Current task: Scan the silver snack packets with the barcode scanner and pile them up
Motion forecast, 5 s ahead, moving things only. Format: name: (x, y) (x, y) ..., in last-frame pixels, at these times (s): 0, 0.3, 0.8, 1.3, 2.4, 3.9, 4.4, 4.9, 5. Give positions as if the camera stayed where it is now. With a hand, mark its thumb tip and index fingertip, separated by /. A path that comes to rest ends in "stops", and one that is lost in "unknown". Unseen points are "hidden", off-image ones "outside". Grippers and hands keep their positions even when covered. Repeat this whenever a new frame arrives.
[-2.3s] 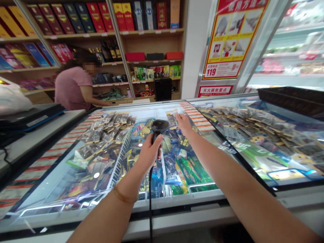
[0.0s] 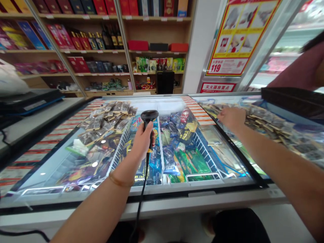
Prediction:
black barcode scanner: (149, 124) (152, 124) (151, 125) (160, 126) (153, 123) (153, 120) (154, 121) stops
silver snack packet: (219, 115) (166, 120) (172, 121) (176, 112) hidden hidden hidden hidden hidden
left hand: (155, 119)/(151, 128) (158, 123)/(153, 130) (157, 123)/(153, 130) (164, 128)/(159, 135) (158, 124)/(155, 131) (157, 114)/(154, 123) (159, 120)/(155, 127) (160, 121)/(156, 129) (162, 121)/(158, 129)
right hand: (217, 115)/(218, 116) (171, 122)/(172, 122) (171, 124)/(177, 117) (172, 110)/(174, 111) unknown

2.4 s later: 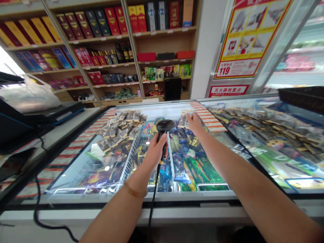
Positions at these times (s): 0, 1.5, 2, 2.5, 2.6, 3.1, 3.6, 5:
black barcode scanner: (164, 132) (163, 129) (163, 129) (164, 130) (166, 130) (167, 132) (177, 135) (104, 133)
silver snack packet: hidden hidden hidden hidden (208, 117) (187, 125) (188, 118) (143, 119)
left hand: (168, 132)/(165, 139) (167, 123)/(164, 131) (169, 129)/(165, 135) (170, 129)/(166, 137) (171, 130)/(167, 137) (173, 131)/(168, 138) (183, 136)/(177, 143) (108, 126)/(111, 135)

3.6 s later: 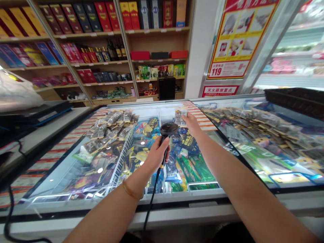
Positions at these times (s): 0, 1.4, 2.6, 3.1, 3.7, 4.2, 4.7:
black barcode scanner: (167, 135) (89, 135) (161, 127) (160, 130) (161, 131) (164, 133) (167, 135)
silver snack packet: (180, 117) (134, 119) hidden hidden hidden hidden hidden
silver snack packet: hidden hidden hidden (202, 123) (180, 124) (181, 117) (179, 117)
left hand: (172, 137)/(167, 143) (92, 127)/(96, 137) (166, 124)/(162, 132) (166, 129)/(162, 137) (167, 129)/(162, 137) (171, 132)/(166, 139) (172, 134)/(168, 142)
right hand: (180, 114)/(180, 114) (133, 122)/(136, 119) (226, 122)/(225, 120) (199, 122)/(201, 123) (179, 129)/(183, 124) (176, 121)/(184, 104) (174, 121)/(176, 119)

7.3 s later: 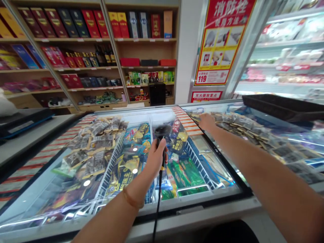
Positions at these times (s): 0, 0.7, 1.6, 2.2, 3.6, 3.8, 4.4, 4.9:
black barcode scanner: (162, 137) (159, 139) (154, 141) (167, 143) (57, 161) (51, 162) (152, 137) (157, 140)
silver snack packet: hidden (201, 117) (186, 121) (172, 124) (108, 128) (100, 133) hidden hidden
left hand: (165, 136)/(162, 144) (164, 140)/(161, 148) (159, 139)/(157, 146) (172, 147)/(167, 152) (60, 152)/(67, 162) (55, 153)/(62, 165) (157, 132)/(155, 141) (164, 139)/(159, 146)

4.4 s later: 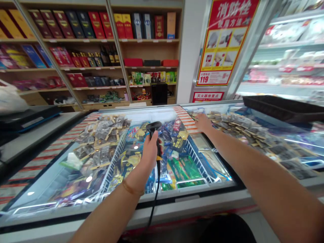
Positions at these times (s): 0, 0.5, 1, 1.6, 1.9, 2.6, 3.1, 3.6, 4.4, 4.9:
black barcode scanner: (154, 133) (159, 136) (151, 135) (155, 135) (163, 138) (166, 138) (152, 134) (83, 144) (137, 129) (153, 135)
silver snack packet: hidden (210, 124) (165, 129) (165, 121) (170, 119) (169, 119) (171, 120) (130, 117) hidden hidden
left hand: (159, 129)/(157, 137) (165, 135)/(160, 142) (157, 133)/(154, 141) (161, 135)/(157, 141) (168, 140)/(163, 146) (171, 142)/(165, 147) (158, 134)/(155, 142) (87, 138)/(92, 147) (140, 124)/(140, 134) (158, 135)/(153, 142)
right hand: (196, 122)/(193, 120) (209, 125)/(212, 128) (164, 120)/(165, 127) (164, 126)/(166, 122) (169, 119)/(168, 118) (169, 118)/(168, 118) (173, 119)/(173, 123) (130, 117)/(131, 116) (180, 118)/(177, 116) unknown

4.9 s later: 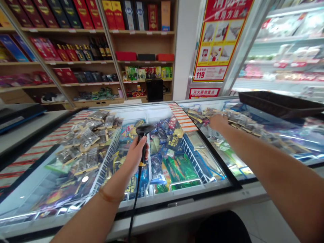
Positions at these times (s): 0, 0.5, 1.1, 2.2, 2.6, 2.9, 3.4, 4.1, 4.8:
black barcode scanner: (144, 136) (144, 138) (141, 137) (152, 139) (152, 139) (145, 136) (55, 149) (54, 150) (152, 132)
silver snack packet: hidden hidden (166, 131) (158, 120) (158, 119) (158, 122) (128, 120) (112, 126) hidden
left hand: (149, 135)/(145, 142) (149, 137)/(146, 145) (147, 136)/(144, 143) (157, 144)/(153, 149) (157, 144)/(153, 148) (149, 139)/(146, 145) (60, 141)/(68, 151) (56, 142)/(66, 151) (157, 134)/(153, 141)

